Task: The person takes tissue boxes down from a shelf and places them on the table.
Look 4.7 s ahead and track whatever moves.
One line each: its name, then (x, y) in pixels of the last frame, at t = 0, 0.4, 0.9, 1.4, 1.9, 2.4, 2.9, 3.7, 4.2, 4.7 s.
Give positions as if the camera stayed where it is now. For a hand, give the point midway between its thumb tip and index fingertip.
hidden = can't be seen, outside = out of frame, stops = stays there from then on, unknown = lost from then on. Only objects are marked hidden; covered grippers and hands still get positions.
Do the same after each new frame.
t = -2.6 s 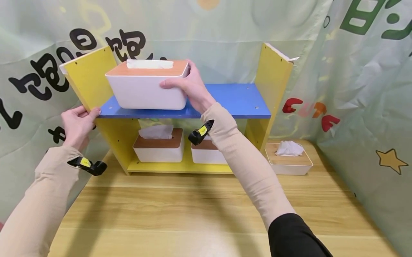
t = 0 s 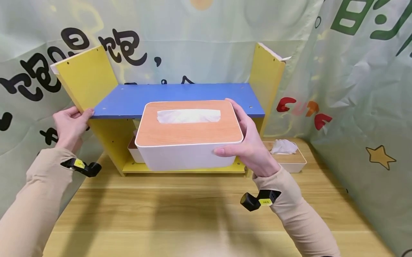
white tissue box with wooden lid and flat tissue: (189, 136) (201, 144) (210, 154) (219, 165) (236, 170) (257, 173) (274, 176) (291, 183) (295, 186) (296, 185)
right hand: (221, 121) (230, 133) (237, 145) (244, 157) (261, 165) (280, 169) (298, 171) (315, 176) (317, 178) (318, 178)

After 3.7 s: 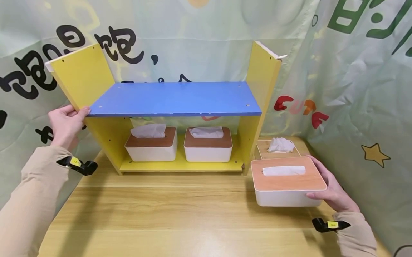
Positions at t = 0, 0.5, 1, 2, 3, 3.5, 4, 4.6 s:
white tissue box with wooden lid and flat tissue: (288, 181) (291, 184) (293, 184) (296, 185) stops
right hand: (311, 175) (314, 177) (315, 176) (319, 180) (323, 183) stops

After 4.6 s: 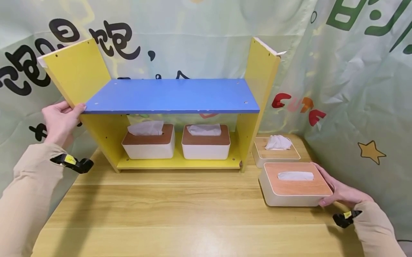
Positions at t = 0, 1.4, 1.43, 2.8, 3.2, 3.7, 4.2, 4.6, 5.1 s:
right hand: (321, 182) (322, 179) (322, 179) (315, 149) (304, 147) (281, 147) (260, 147) (249, 150) (240, 150)

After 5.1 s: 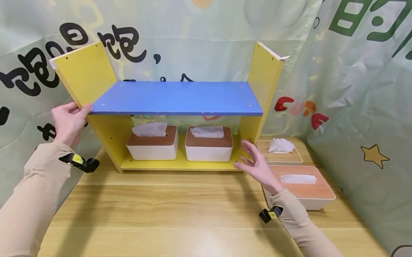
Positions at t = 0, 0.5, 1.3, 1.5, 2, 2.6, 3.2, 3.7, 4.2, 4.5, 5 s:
right hand: (243, 152) (233, 148) (229, 141) stops

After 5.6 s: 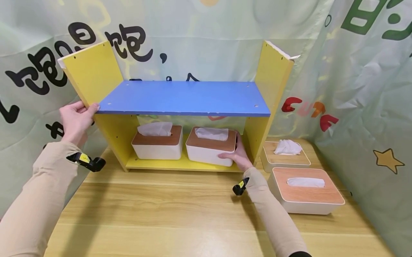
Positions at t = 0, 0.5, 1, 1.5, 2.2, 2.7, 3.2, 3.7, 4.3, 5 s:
white tissue box with wooden lid and raised tissue: (211, 146) (212, 146) (212, 147) (212, 148) (213, 154) (216, 159) (219, 166) (223, 173) (225, 180) (228, 184)
right hand: (231, 142) (233, 142) (232, 143) (234, 145) (235, 150) (238, 156) (242, 164) (245, 171) (248, 177) (250, 182)

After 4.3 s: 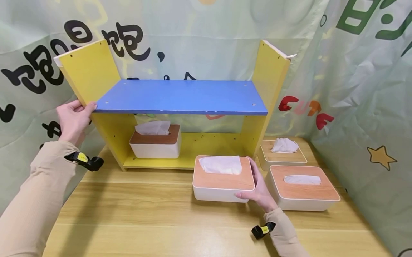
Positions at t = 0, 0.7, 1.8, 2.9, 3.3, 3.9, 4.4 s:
white tissue box with wooden lid and raised tissue: (223, 178) (226, 182) (227, 185) stops
right hand: (246, 175) (248, 180) (249, 182) stops

